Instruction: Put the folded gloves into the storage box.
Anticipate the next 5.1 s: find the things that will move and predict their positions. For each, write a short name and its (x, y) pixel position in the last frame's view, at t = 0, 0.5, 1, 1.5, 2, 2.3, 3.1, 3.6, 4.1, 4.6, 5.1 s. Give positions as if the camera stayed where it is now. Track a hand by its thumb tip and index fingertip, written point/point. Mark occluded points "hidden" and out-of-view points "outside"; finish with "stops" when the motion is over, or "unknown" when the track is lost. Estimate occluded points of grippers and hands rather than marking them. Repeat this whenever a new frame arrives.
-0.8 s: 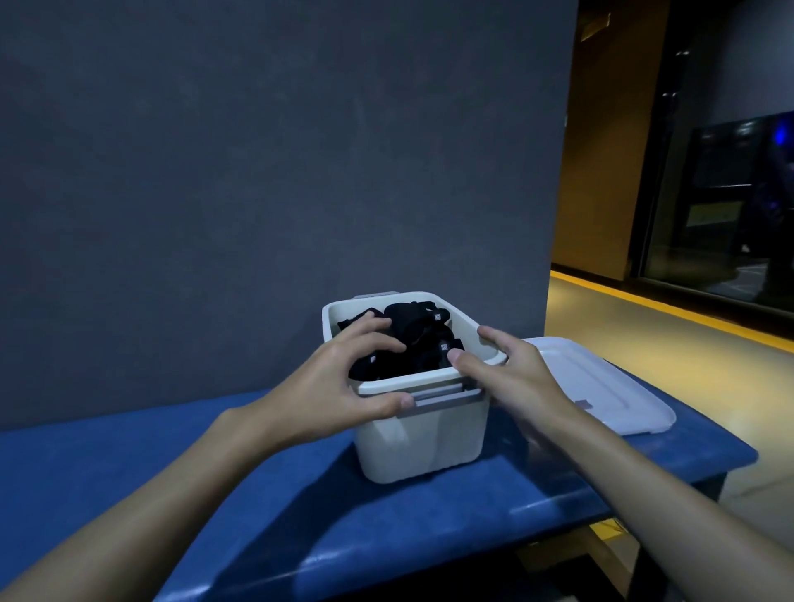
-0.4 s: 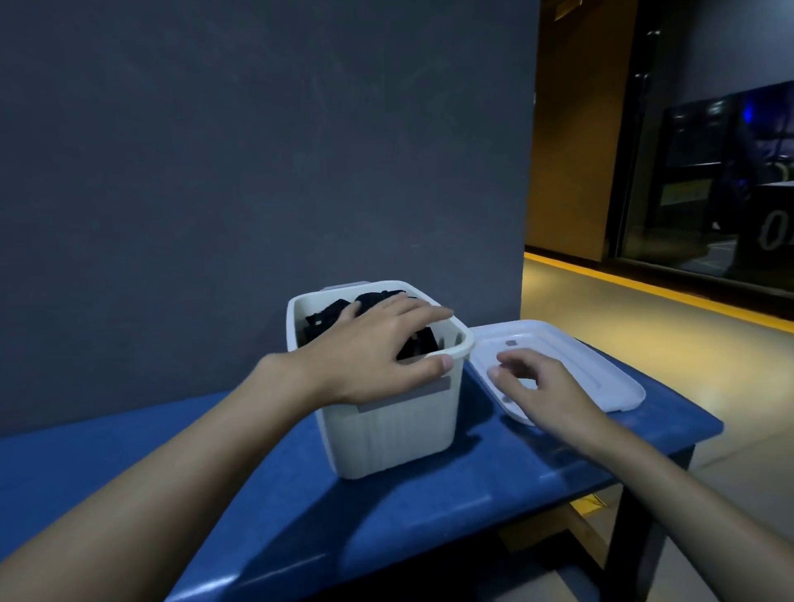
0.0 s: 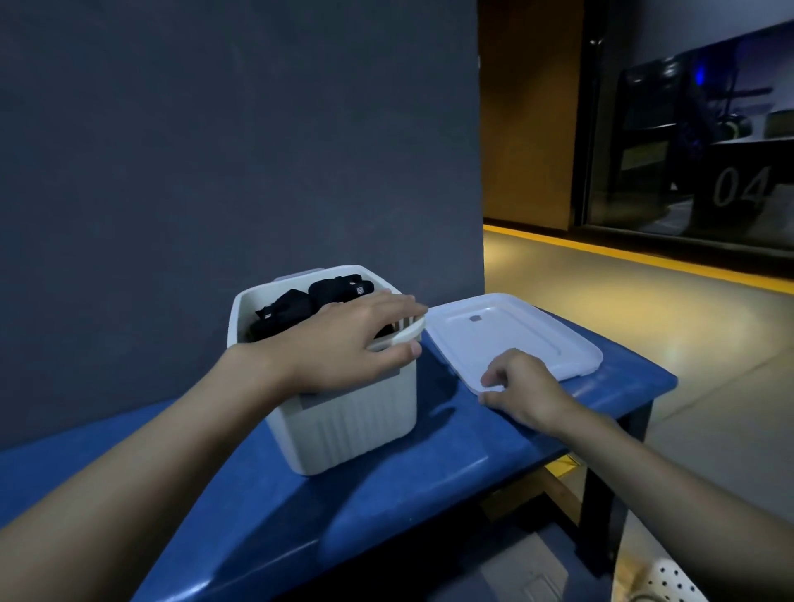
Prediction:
white plastic storage box: (337, 385) (337, 385) (337, 385) (337, 385) (337, 385) (337, 385) (337, 385) (329, 396) (297, 401) (266, 402) (269, 399)
white box lid with gray handle: (509, 340) (475, 301) (401, 150) (276, 258) (302, 305) (299, 311) (299, 313) (289, 314) (269, 319) (253, 321) (260, 321)
left hand: (418, 342)/(429, 307) (417, 336)/(426, 300) (425, 316)/(414, 214) (307, 362)/(309, 290) (310, 375)/(322, 329) (302, 373)/(321, 328) (311, 376)/(322, 330) (312, 377)/(301, 352) (280, 378)/(283, 342) (210, 334)/(225, 350) (190, 332)/(143, 308)
right hand: (483, 398)/(496, 396) (521, 307)/(524, 306) (515, 147)/(510, 86) (359, 293)/(386, 284) (376, 320)/(404, 307) (381, 319)/(388, 301) (374, 342)/(378, 325) (397, 318)/(400, 305) (351, 333)/(379, 340) (319, 310)/(366, 319) (252, 328)/(266, 317)

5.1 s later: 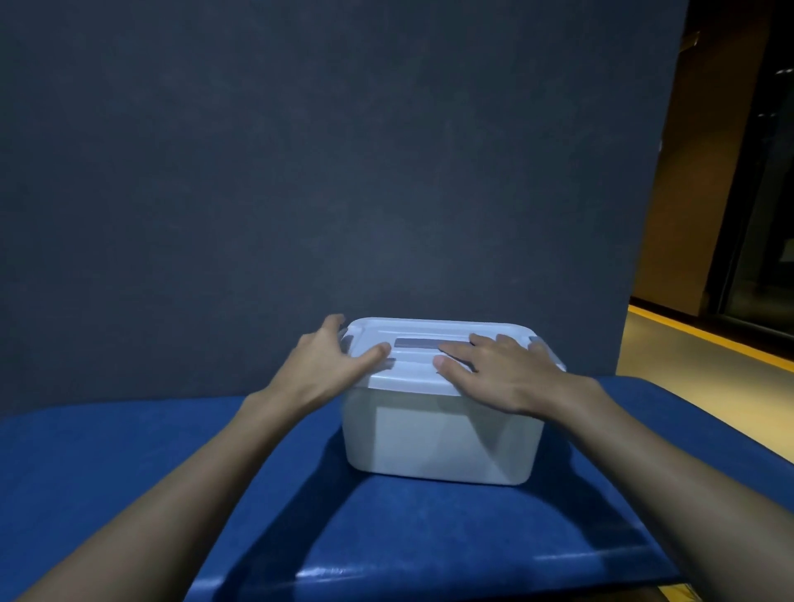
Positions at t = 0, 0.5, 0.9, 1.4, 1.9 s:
white plastic storage box: (443, 420) (331, 393) stops
white box lid with gray handle: (440, 349) (340, 333) stops
left hand: (388, 345)/(345, 315) (403, 359)/(372, 340) (325, 364)/(304, 334) (279, 355)/(273, 329) (306, 346)/(306, 324)
right hand: (440, 354)/(437, 345) (440, 353)/(435, 367) (365, 342)/(374, 359) (320, 336)/(339, 348) (340, 342)/(346, 324)

